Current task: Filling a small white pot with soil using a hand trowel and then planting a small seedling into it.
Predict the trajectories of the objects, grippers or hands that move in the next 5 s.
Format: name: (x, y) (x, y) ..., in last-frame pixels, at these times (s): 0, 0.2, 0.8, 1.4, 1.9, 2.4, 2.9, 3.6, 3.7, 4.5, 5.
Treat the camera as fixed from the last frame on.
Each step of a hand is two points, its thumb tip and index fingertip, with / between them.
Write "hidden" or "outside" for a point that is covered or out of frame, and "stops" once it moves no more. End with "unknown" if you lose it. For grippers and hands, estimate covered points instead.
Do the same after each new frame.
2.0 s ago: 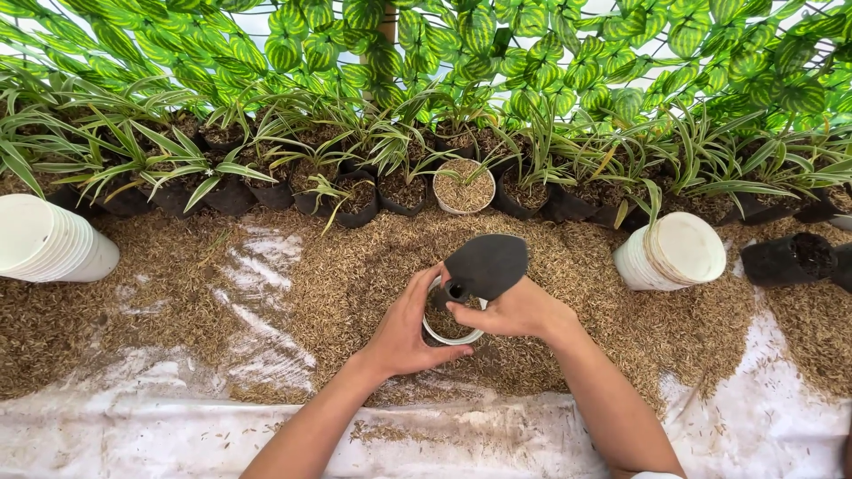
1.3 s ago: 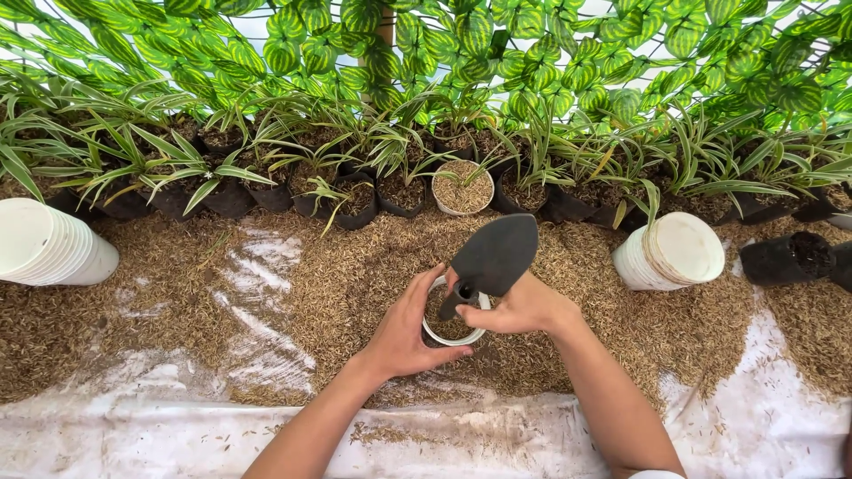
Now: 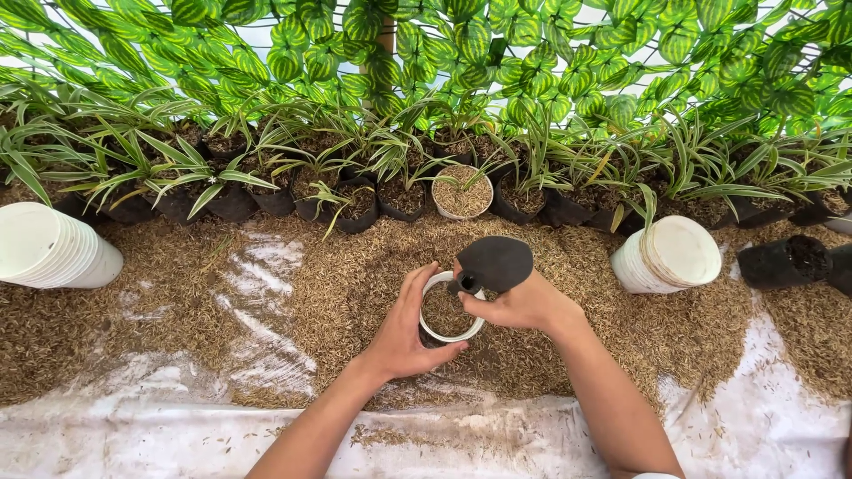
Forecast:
right hand: (459, 299)/(453, 289) (449, 298)/(448, 289) (445, 300)/(443, 291) (451, 296)/(453, 294) (454, 291)/(450, 287) (458, 288)/(458, 287) (472, 308)/(459, 302) (452, 314)/(450, 306) (455, 305)/(454, 300) (439, 299)/(444, 293) (448, 323)/(447, 318)

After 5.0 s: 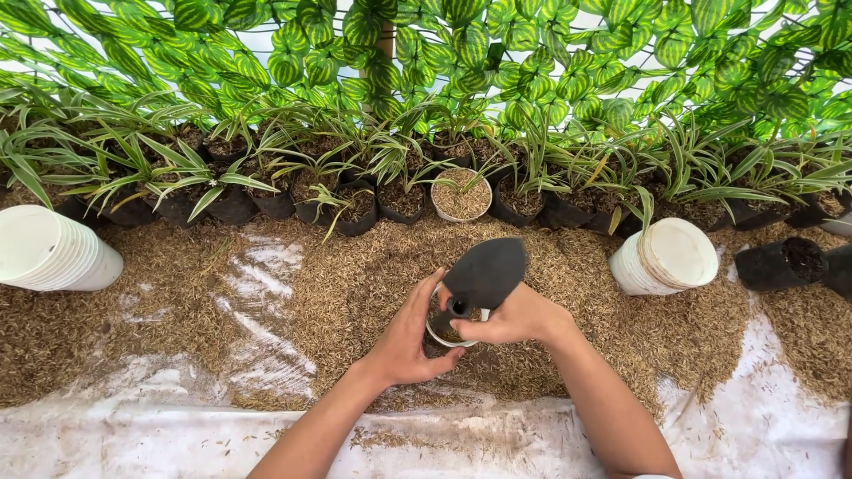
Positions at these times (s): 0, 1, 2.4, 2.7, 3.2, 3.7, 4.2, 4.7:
black hand trowel: (481, 279) (488, 285) (475, 278) (499, 265) (477, 269) (509, 268) (461, 288) (512, 276)
small white pot: (457, 315) (457, 313) (456, 315) (457, 313) (456, 314) (458, 342) (462, 351) (454, 313)
left hand: (467, 358)/(446, 272) (464, 359)/(446, 276) (467, 357)/(450, 276) (466, 358)/(446, 275) (463, 359)/(443, 275) (463, 388)/(455, 294) (464, 396)/(464, 308) (466, 357)/(433, 267)
right hand: (447, 325)/(446, 320) (479, 331)/(457, 317) (440, 311)/(439, 305) (460, 298)/(457, 289) (466, 315)/(449, 293) (540, 287)/(539, 272) (483, 304)/(482, 308) (550, 281)/(544, 262)

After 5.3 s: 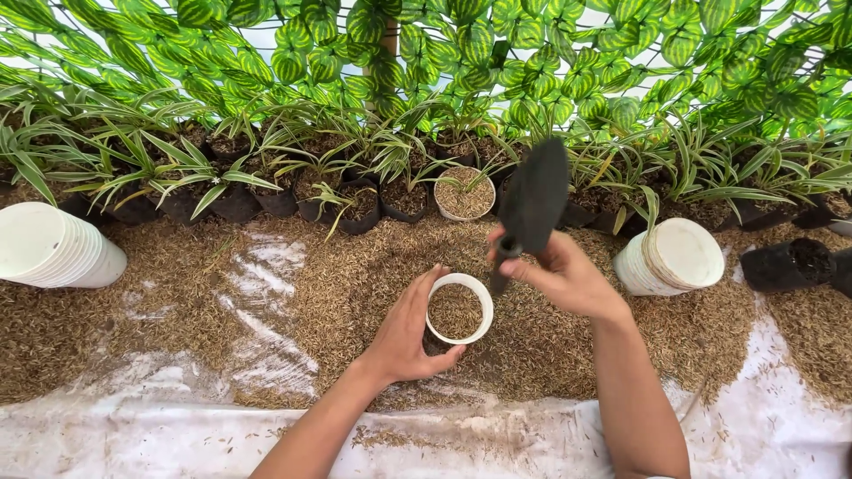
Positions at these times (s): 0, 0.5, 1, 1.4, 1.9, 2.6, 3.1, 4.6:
black hand trowel: (528, 210) (512, 267) (486, 275) (496, 269) (493, 276) (500, 259) (493, 265) (486, 265)
right hand: (495, 268)/(481, 242) (480, 314)/(472, 296) (457, 315)/(454, 305) (461, 298)/(459, 289) (444, 301)/(448, 293) (467, 290)/(469, 288) (457, 294)/(455, 288) (454, 292)/(454, 293)

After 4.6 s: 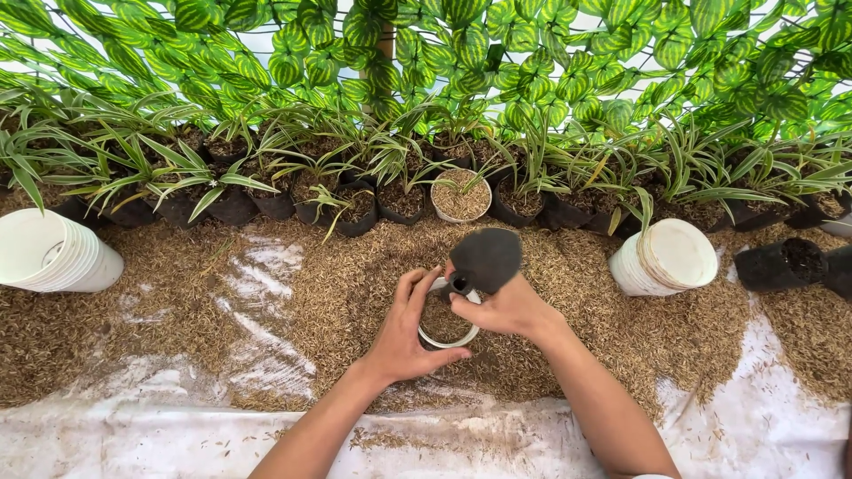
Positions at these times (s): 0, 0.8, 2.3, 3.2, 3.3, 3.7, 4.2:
black hand trowel: (482, 265) (481, 264) (481, 269) (484, 233) (506, 259) (473, 284) (517, 258)
small white pot: (449, 314) (453, 318) (451, 320) (449, 317) (448, 323) (456, 340) (450, 312)
left hand: (470, 355)/(442, 274) (470, 359)/(452, 281) (470, 361)/(449, 275) (472, 359)/(441, 273) (469, 364)/(441, 274) (467, 389)/(460, 297) (463, 355)/(438, 275)
right hand: (451, 292)/(451, 293) (455, 297)/(451, 286) (454, 310)/(446, 295) (519, 261)/(521, 239) (544, 279)/(548, 267) (488, 316)/(505, 317) (552, 267)/(551, 255)

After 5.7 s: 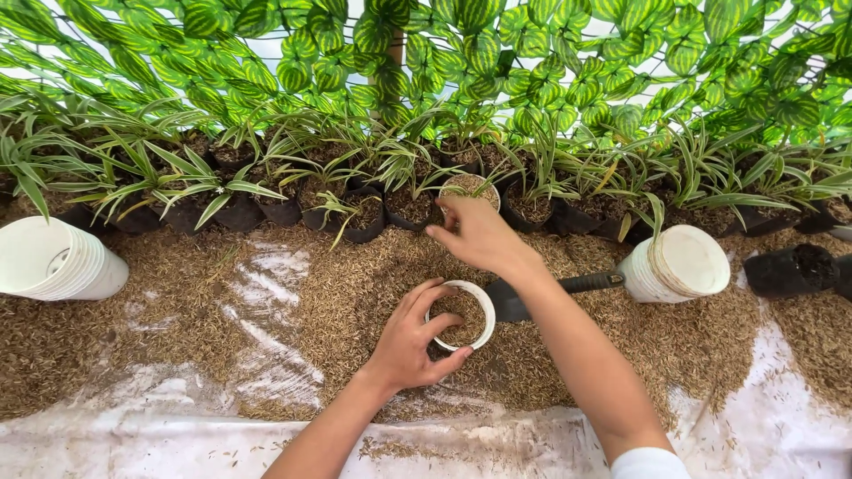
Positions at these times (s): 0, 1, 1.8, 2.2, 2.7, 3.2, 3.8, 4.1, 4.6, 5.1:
small striped-leaf seedling: hidden (529, 197) (509, 246) (502, 252) (486, 262) (487, 263) (471, 286) (462, 295) (468, 298) (474, 300)
left hand: (472, 352)/(462, 326) (470, 359)/(457, 323) (453, 343)/(447, 319) (477, 354)/(447, 325) (473, 339)/(448, 320) (471, 340)/(459, 317) (445, 314)/(447, 311) (444, 314)/(445, 308) (455, 320)/(454, 312) (466, 310)/(466, 300)
right hand: (427, 232)/(435, 207) (490, 249)/(496, 200) (485, 247)/(469, 257) (486, 251)/(468, 260) (462, 271)/(465, 272) (471, 276)/(467, 275) (460, 292)/(451, 285) (452, 308)/(444, 295) (455, 306)/(453, 305) (464, 301)/(457, 306)

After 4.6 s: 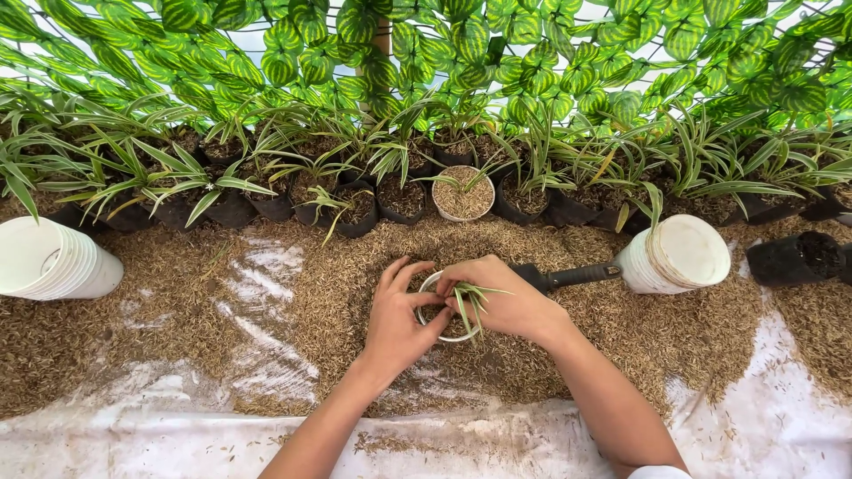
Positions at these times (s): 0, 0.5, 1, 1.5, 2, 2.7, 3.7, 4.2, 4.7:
black hand trowel: (539, 279) (539, 279) (533, 284) (514, 281) (488, 259) (501, 267) (485, 199) (478, 223) (488, 239)
small striped-leaf seedling: (462, 293) (467, 295) (460, 292) (459, 300) (461, 307) stops
left hand: (450, 315)/(449, 307) (460, 305)/(460, 295) (460, 301)/(461, 298) (457, 309)/(458, 307) (460, 315)/(458, 312) stops
right hand: (448, 302)/(445, 301) (457, 297)/(449, 302) (563, 298)/(564, 280) (536, 316)/(544, 305) (504, 279)/(503, 261) (542, 281)/(538, 265) (498, 233)/(479, 233) (451, 272)/(444, 248) (460, 287)/(450, 265)

